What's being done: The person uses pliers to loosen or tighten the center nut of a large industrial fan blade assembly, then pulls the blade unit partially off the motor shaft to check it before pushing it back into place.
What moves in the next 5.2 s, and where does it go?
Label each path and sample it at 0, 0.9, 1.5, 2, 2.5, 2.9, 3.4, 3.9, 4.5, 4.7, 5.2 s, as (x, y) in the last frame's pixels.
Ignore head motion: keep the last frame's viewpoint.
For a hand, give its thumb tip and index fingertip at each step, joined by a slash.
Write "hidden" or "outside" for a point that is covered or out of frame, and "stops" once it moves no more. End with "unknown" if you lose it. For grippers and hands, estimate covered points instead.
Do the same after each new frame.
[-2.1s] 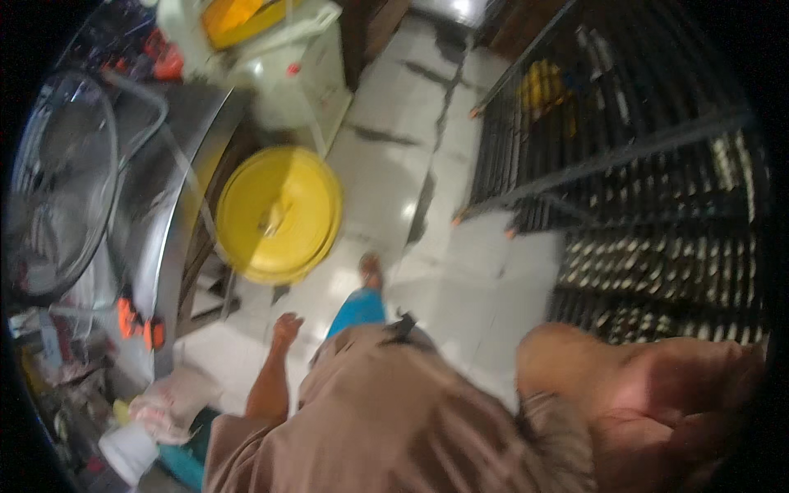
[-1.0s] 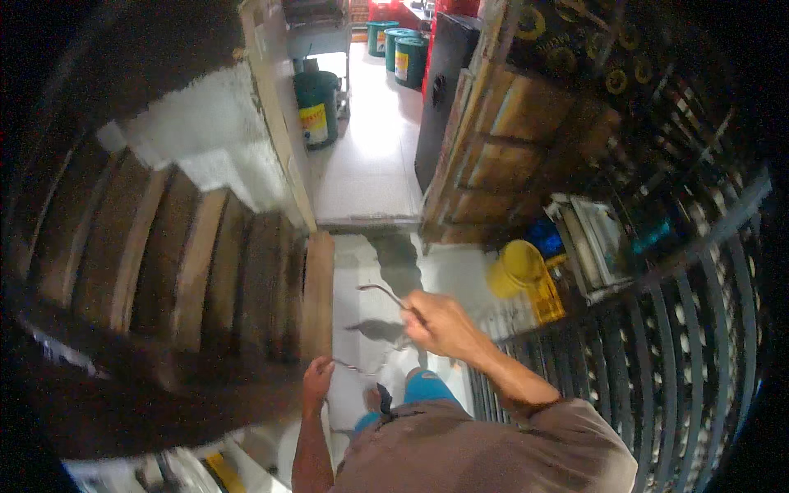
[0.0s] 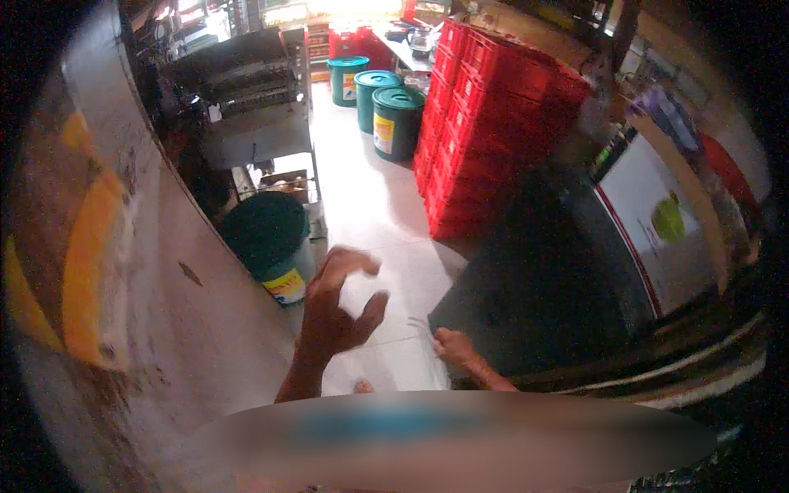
thin-framed eyeglasses: (427, 330) (378, 134) (415, 63) hidden hidden hidden hidden hidden hidden hidden hidden
left hand: (382, 297)/(373, 272) (316, 296)/(311, 303) (317, 203)/(314, 212) (338, 171)/(335, 180) (340, 184)/(339, 190) (371, 173)/(366, 179) (420, 210)/(423, 220) (422, 299)/(428, 305) (456, 442)/(460, 442) (469, 488)/(470, 485) outside
right hand: (433, 345)/(436, 343) (384, 138)/(388, 141) (405, 64)/(405, 68) (435, 75)/(435, 77) (406, 81)/(408, 84) (333, 109)/(333, 110) (334, 177)/(330, 178) (312, 302)/(307, 304) (338, 449)/(330, 447) (331, 449)/(326, 445) outside

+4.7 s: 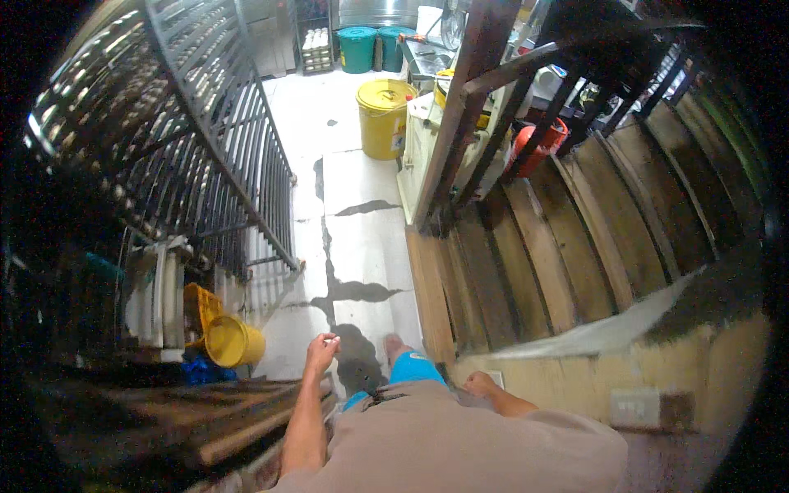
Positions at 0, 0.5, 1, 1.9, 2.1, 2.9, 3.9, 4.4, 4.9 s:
metal locking pliers: hidden (427, 57) (427, 57) (427, 57) (427, 57) (432, 69) (449, 24) stops
left hand: (339, 340)/(335, 338) (312, 265)/(309, 269) (318, 136)/(316, 137) (332, 75)/(331, 78) (368, 47)/(367, 52) (459, 22)/(461, 26) stops
right hand: (464, 384)/(468, 385) (400, 212)/(403, 213) (382, 177)/(387, 182) (396, 63)/(399, 66) (412, 58)/(419, 60) (422, 72)/(430, 74) (442, 23)/(448, 28) stops

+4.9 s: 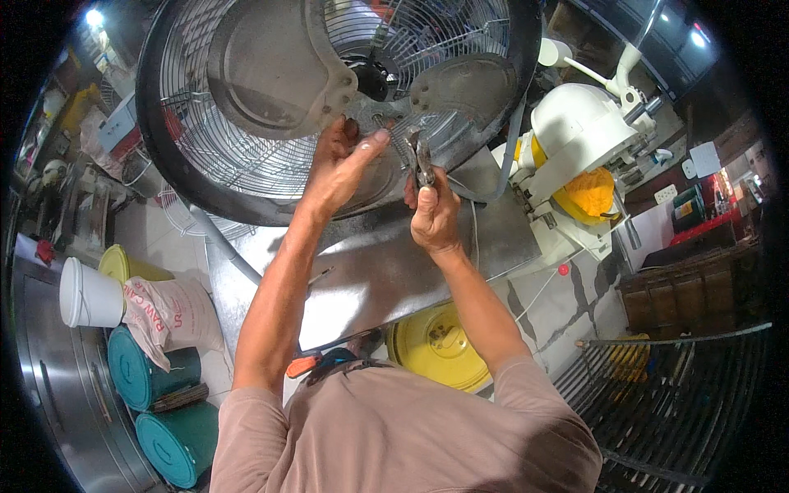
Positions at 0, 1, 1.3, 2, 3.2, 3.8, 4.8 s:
metal locking pliers: (420, 160) (425, 145) (433, 124) (399, 126) (422, 157) (435, 236) (417, 116)
three-blade metal fan propeller: (380, 116) (376, 116) (372, 117) (371, 126) (370, 139) (375, 140) (380, 134)
left hand: (380, 133)/(375, 125) (388, 130)/(375, 139) (385, 126)/(373, 128) (384, 138)/(373, 130) (384, 151)/(368, 132) (399, 164)/(376, 131) (389, 150)/(382, 135)
right hand: (427, 184)/(415, 180) (428, 165)/(429, 179) (430, 135)/(434, 150) (377, 145)/(383, 120) (403, 176)/(410, 166) (432, 256)/(437, 245) (414, 146)/(416, 142)

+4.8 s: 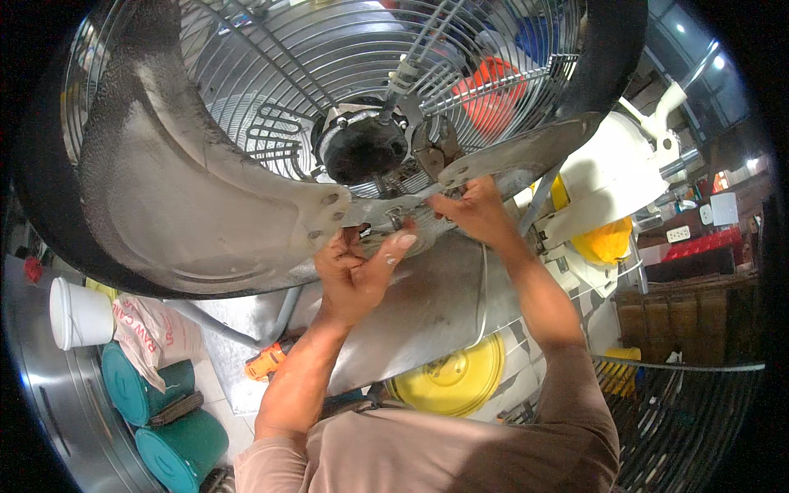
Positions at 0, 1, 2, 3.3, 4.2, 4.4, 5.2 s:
metal locking pliers: (439, 168) (405, 179) (420, 295) (420, 282) (421, 278) (424, 277) (388, 328)
three-blade metal fan propeller: (394, 212) (386, 215) (391, 213) (391, 201) (364, 221) stops
left hand: (406, 238)/(398, 214) (393, 233)/(375, 221) (407, 223)/(374, 185) (360, 243)/(340, 199) (225, 345)/(187, 335) (227, 381)/(202, 374) (175, 389)/(168, 380)
right hand: (432, 204)/(434, 197) (404, 203)/(410, 195) (420, 316)/(435, 302) (422, 301)/(441, 285) (422, 302)/(441, 277) (426, 299)/(447, 276) (221, 260)/(234, 267)

